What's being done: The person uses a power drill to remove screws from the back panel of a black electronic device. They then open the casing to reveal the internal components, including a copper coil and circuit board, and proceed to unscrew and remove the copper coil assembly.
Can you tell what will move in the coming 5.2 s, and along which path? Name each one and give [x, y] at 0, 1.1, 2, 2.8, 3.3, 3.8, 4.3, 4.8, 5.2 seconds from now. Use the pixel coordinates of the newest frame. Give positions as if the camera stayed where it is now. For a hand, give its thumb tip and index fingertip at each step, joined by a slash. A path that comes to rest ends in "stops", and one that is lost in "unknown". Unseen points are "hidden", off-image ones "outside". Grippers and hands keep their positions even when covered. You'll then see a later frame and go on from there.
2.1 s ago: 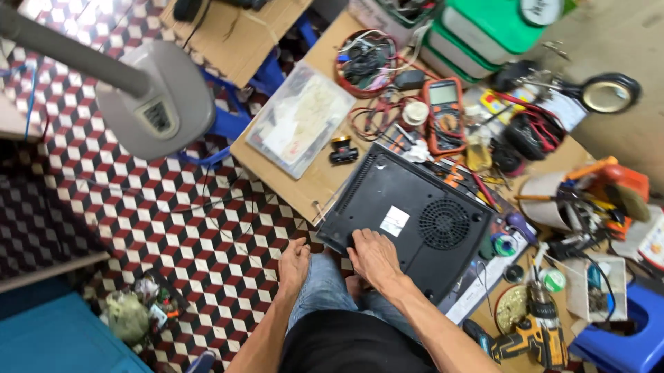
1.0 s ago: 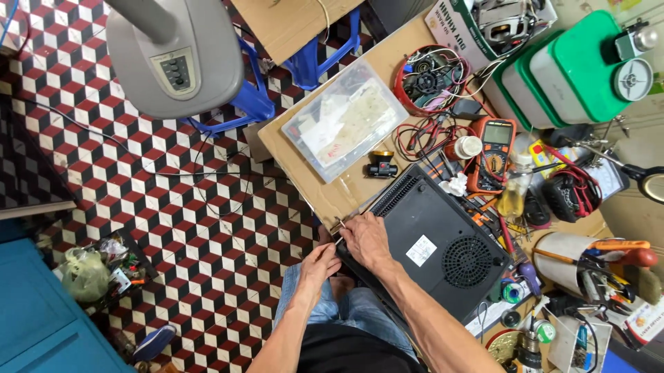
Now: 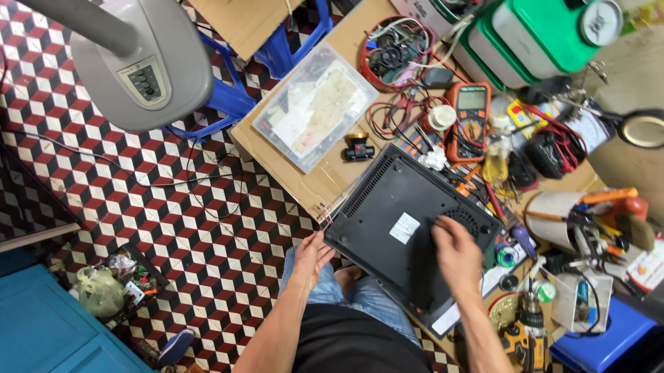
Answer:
black induction cooker casing with copper coil: [412, 228] [402, 219] [406, 222] [403, 232] [402, 225] [399, 225] [403, 225] stops
yellow and black cordless drill: [527, 337] [516, 339] [539, 371] [437, 326] [374, 294] [356, 278] [336, 276] stops
right hand: [438, 230]/[440, 220] [502, 338]/[502, 339] [506, 357]/[513, 362] [425, 322]/[431, 301] [379, 303]/[386, 279] [368, 293]/[371, 276] [357, 296]/[358, 245] [346, 299]/[349, 244] [348, 298]/[350, 250]

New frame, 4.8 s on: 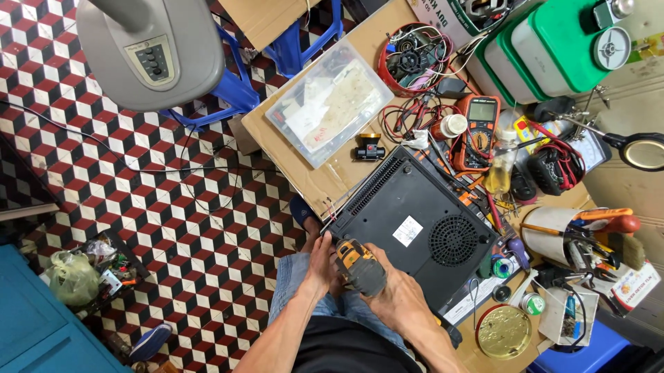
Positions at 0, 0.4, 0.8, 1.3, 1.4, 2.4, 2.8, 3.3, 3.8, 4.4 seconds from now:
black induction cooker casing with copper coil: [413, 230] [414, 229] [412, 227] [410, 227] [410, 227] [416, 227] [419, 228] [412, 219] stops
yellow and black cordless drill: [362, 270] [357, 272] [360, 272] [364, 269] [365, 267] [363, 272] [373, 288] outside [508, 346] [500, 337]
left hand: [327, 233]/[334, 236] [328, 233]/[337, 235] [328, 232]/[334, 234] [328, 230]/[333, 230] [330, 232]/[327, 232] [343, 222]/[330, 223] [343, 218]/[332, 215] [345, 206]/[333, 202] [343, 220]/[327, 198] [352, 209]/[338, 199]
right hand: [359, 296]/[365, 241] [360, 295]/[366, 247] [358, 296]/[367, 242] [358, 296]/[368, 242] [362, 291]/[371, 243] [360, 295]/[370, 241] [379, 312]/[382, 256] [520, 368]/[518, 345] [511, 340]/[498, 331] [439, 306]/[438, 300]

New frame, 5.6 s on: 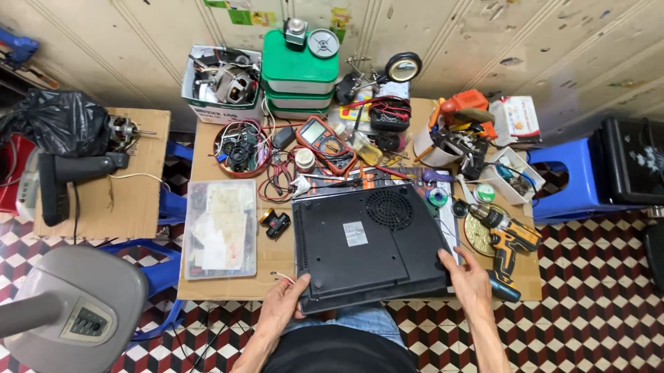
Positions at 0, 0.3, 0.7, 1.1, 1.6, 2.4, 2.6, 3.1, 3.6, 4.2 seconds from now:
black induction cooker casing with copper coil: [368, 246] [363, 248] [364, 244] [365, 244] [363, 242] [365, 248] [364, 248] [364, 251] [365, 251] [367, 266]
left hand: [307, 278]/[305, 281] [301, 281]/[303, 294] [289, 288]/[297, 285] [288, 293]/[296, 294] [286, 285]/[296, 287] [323, 284]/[304, 284] [324, 287]/[315, 277] [323, 286]/[314, 280] [319, 292]/[305, 276] [313, 299]/[302, 284]
right hand: [442, 254]/[458, 251] [435, 255]/[452, 254] [436, 260]/[439, 265] [441, 261]/[444, 267] [444, 258]/[447, 264] [431, 255]/[435, 263] [425, 262]/[435, 265] [430, 262]/[435, 264] [438, 250]/[434, 255] [457, 268]/[450, 271]

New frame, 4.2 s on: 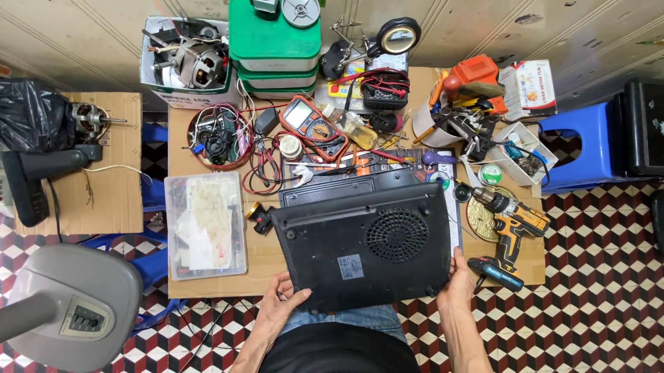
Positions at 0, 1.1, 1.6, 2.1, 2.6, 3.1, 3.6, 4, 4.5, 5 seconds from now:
black induction cooker casing with copper coil: [363, 252] [374, 240] [319, 261] [294, 278] [308, 272] [314, 246] [329, 236] [323, 240] [320, 235] [320, 235]
left hand: [307, 291]/[296, 274] [328, 245]/[339, 260] [296, 276]/[315, 273] [209, 295]/[249, 283] [227, 278]/[250, 299] [235, 237]/[244, 266] [264, 228]/[257, 226] [252, 278]/[241, 273] [262, 354]/[253, 354] [305, 342]/[300, 338]
right hand: [458, 250]/[450, 252] [416, 274]/[415, 274] [289, 336]/[301, 341] [361, 285]/[361, 284] [399, 266]/[388, 272] [413, 264]/[397, 266] [419, 271]/[403, 270] [418, 255]/[412, 252] [400, 245]/[398, 246] [404, 246]/[401, 249]

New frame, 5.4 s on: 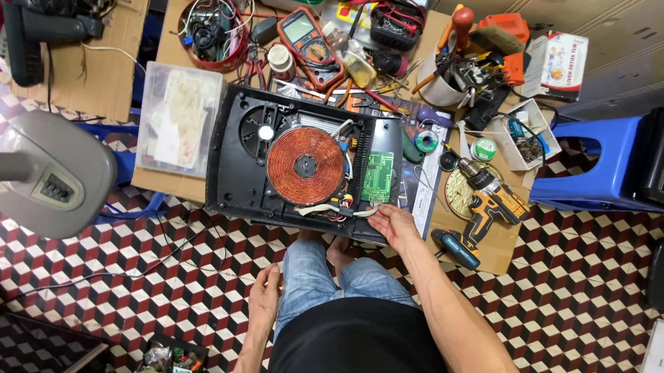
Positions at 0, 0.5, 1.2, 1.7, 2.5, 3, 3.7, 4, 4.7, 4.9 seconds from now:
left hand: [276, 269]/[278, 266] [293, 249]/[293, 241] [345, 213]/[351, 216] [339, 219]/[346, 213] [338, 222]/[341, 222] [338, 224]/[343, 223] [337, 226]/[341, 222] [337, 226]/[342, 223] [333, 229]/[339, 229] [313, 244]/[316, 238]
right hand: [381, 205]/[376, 205] [384, 209]/[389, 206] [354, 221]/[358, 210] [355, 222]/[354, 211] [356, 200]/[357, 189] [353, 200]/[356, 195] [361, 202]/[356, 197] [362, 209]/[358, 202] [351, 221]/[338, 206] [353, 219]/[341, 206]

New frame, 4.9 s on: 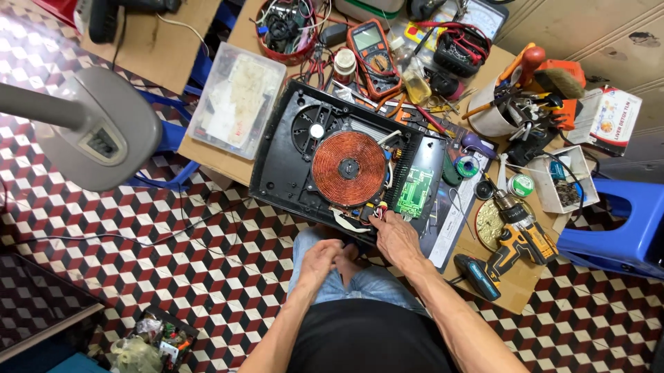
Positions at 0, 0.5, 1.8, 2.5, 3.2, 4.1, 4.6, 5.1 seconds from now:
left hand: [337, 249]/[340, 243] [283, 205]/[288, 201] [319, 163]/[307, 155] [325, 186]/[335, 153] [321, 190]/[332, 158] [299, 171]/[308, 159] [308, 181]/[311, 171] [318, 179]/[314, 175]
right hand: [382, 233]/[372, 218] [384, 235]/[380, 215] [344, 209]/[357, 193] [331, 200]/[350, 177] [334, 200]/[350, 176] [329, 204]/[343, 180] [323, 207]/[335, 182] [341, 211]/[361, 191]

